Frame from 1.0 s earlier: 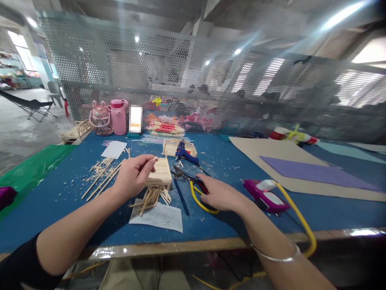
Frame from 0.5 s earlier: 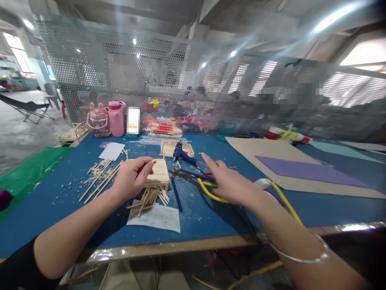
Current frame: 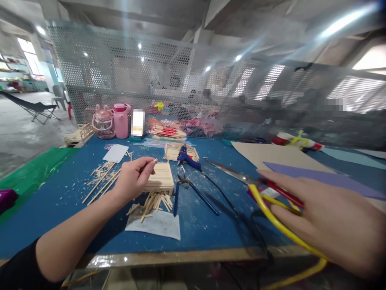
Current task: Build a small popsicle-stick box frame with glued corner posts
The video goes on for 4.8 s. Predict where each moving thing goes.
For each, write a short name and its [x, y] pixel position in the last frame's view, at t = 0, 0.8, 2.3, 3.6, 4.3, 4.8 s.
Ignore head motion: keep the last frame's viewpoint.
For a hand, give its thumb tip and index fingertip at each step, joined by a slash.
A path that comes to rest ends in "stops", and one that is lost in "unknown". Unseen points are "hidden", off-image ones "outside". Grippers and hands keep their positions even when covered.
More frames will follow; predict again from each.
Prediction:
scissors with yellow and red handles: [256, 185] [171, 173] [171, 176] [170, 176] [170, 178] [175, 171]
left hand: [154, 163]/[157, 166] [152, 164]/[155, 171] [155, 168]/[159, 173] [155, 168]/[159, 172] [155, 169]/[158, 174] [155, 166]/[157, 163]
right hand: [263, 199]/[256, 176] [163, 183]/[164, 165] [159, 184]/[158, 167] [155, 191]/[159, 167] [156, 191]/[155, 168] [162, 177]/[163, 165]

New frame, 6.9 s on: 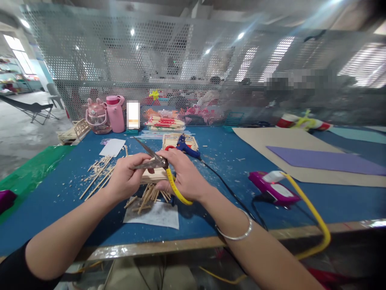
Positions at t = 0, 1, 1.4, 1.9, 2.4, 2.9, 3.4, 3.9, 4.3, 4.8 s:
scissors with yellow and red handles: [167, 168] [167, 169] [167, 170] [202, 152] [212, 182] [208, 174] stops
long thin wooden stick: hidden hidden hidden hidden hidden hidden hidden hidden [118, 158] [134, 205]
grey-white sandpaper sheet: [152, 213] [152, 213] [152, 213] [152, 213] [152, 213] [152, 213] [152, 213] [155, 188] [147, 209] [156, 213]
left hand: [148, 163]/[155, 165] [147, 164]/[154, 170] [148, 162]/[150, 175] [152, 164]/[149, 161] [144, 172]/[142, 174] [149, 212]/[142, 200] [146, 186]/[142, 185] [147, 184]/[144, 187] [129, 153]/[131, 155] [152, 221]/[157, 215]
right hand: [154, 188]/[155, 156] [153, 190]/[154, 157] [153, 186]/[156, 158] [188, 160]/[195, 149] [221, 189]/[220, 186] [184, 184]/[174, 186] [189, 183]/[178, 184] [169, 194]/[169, 195] [176, 212]/[165, 206] [171, 217]/[166, 212]

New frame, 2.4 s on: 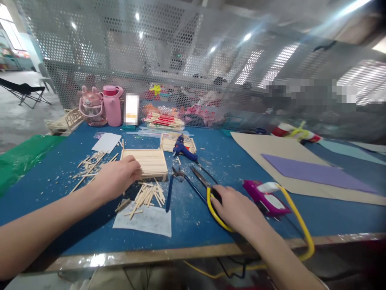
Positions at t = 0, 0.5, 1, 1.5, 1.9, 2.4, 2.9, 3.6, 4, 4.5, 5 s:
long thin wooden stick: hidden hidden hidden hidden [111, 157] [125, 208] [124, 202] [156, 201] [194, 181] [164, 202] [159, 191]
grey-white sandpaper sheet: [144, 219] [144, 219] [144, 219] [149, 191] [139, 215] [148, 218] [153, 208] [142, 213] [154, 210] [151, 212] [151, 214]
left hand: [138, 173]/[136, 175] [141, 216]/[134, 203] [140, 188]/[136, 186] [140, 186]/[137, 189] [124, 154]/[126, 155] [143, 226]/[149, 219] [149, 213]/[147, 211] [136, 148]/[157, 152] [157, 206]/[153, 205] [149, 216]/[149, 210] [150, 218]/[146, 214]
right hand: [216, 195]/[214, 192] [179, 188]/[169, 189] [184, 187]/[173, 187] [163, 198]/[163, 199] [170, 221]/[159, 213] [164, 223]/[159, 217] [169, 193]/[173, 196] [165, 187]/[151, 180] [173, 189]/[165, 197] [153, 205]/[153, 212] [151, 205]/[152, 213]

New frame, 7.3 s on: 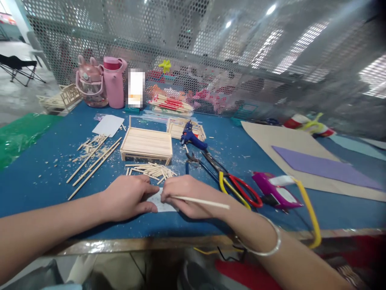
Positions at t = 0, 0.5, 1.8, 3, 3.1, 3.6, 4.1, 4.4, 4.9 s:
long thin wooden stick: [196, 201] [183, 171] [189, 186] [186, 178] [186, 179] [181, 188] [177, 184] [181, 180] [182, 178]
left hand: [155, 207]/[156, 197] [155, 188]/[154, 196] [152, 202]/[151, 198] [160, 199]/[161, 204] [159, 197]/[163, 203] [153, 206]/[152, 195] [153, 206]/[153, 194] [153, 205]/[153, 194] [158, 205]/[164, 213]
right hand: [167, 196]/[162, 205] [163, 180]/[165, 180] [160, 188]/[174, 204] [165, 182]/[181, 200] [166, 183]/[180, 201] [160, 190]/[172, 198] [158, 186]/[168, 198] [160, 190]/[175, 202] [164, 187]/[181, 199]

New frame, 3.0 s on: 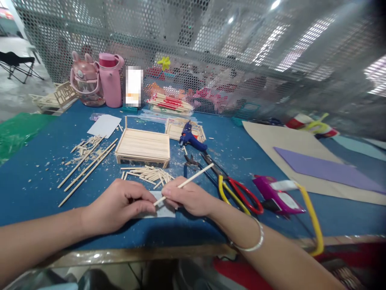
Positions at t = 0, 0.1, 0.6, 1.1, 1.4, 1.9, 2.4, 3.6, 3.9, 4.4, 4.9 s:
long thin wooden stick: [183, 184] [184, 186] [179, 194] [174, 190] [179, 186] [179, 185] [161, 185] [165, 177] [165, 186] [166, 187] [165, 192]
grey-white sandpaper sheet: [154, 209] [154, 209] [152, 207] [152, 207] [152, 206] [153, 201] [153, 201] [154, 206] [153, 209] [153, 209] [152, 212]
left hand: [155, 207]/[157, 212] [154, 205]/[159, 211] [149, 213]/[149, 200] [149, 212]/[150, 199] [149, 211]/[150, 199] [153, 214]/[160, 222] [144, 182]/[149, 182] [148, 205]/[147, 203] [148, 205]/[145, 204] [148, 206]/[147, 203] [149, 207]/[144, 206]
right hand: [161, 190]/[178, 209] [162, 191]/[177, 210] [157, 197]/[169, 205] [155, 191]/[165, 204] [157, 197]/[172, 209] [160, 195]/[178, 208] [171, 194]/[179, 202] [154, 193]/[153, 201] [153, 197]/[150, 202] [152, 195]/[149, 201] [151, 200]/[151, 207]

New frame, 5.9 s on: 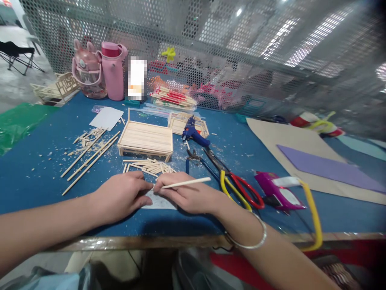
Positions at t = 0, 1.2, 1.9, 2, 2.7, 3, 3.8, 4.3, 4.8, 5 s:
long thin wooden stick: [183, 184] [134, 168] [141, 166] [141, 166] [123, 139] [134, 154] [145, 145] [141, 139] [144, 109] [141, 109]
grey-white sandpaper sheet: [157, 201] [150, 197] stops
popsicle-stick box frame with corner posts: [147, 139] [147, 139] [147, 139] [147, 138] [148, 138] [153, 150] stops
left hand: [151, 198]/[148, 196] [141, 166]/[147, 171] [144, 163]/[144, 172] [145, 162]/[145, 173] [125, 130]/[129, 137] [135, 144]/[138, 153] [150, 142]/[152, 149] [147, 134]/[151, 140] [145, 99]/[150, 108] [146, 97]/[151, 106]
right hand: [159, 190]/[155, 195] [166, 179]/[171, 188] [173, 125]/[170, 130] [174, 126]/[170, 130] [171, 126]/[169, 128] [172, 137]/[172, 126] [173, 133]/[170, 136] [184, 123]/[184, 115] [181, 114]/[175, 117] [167, 129]/[161, 130]

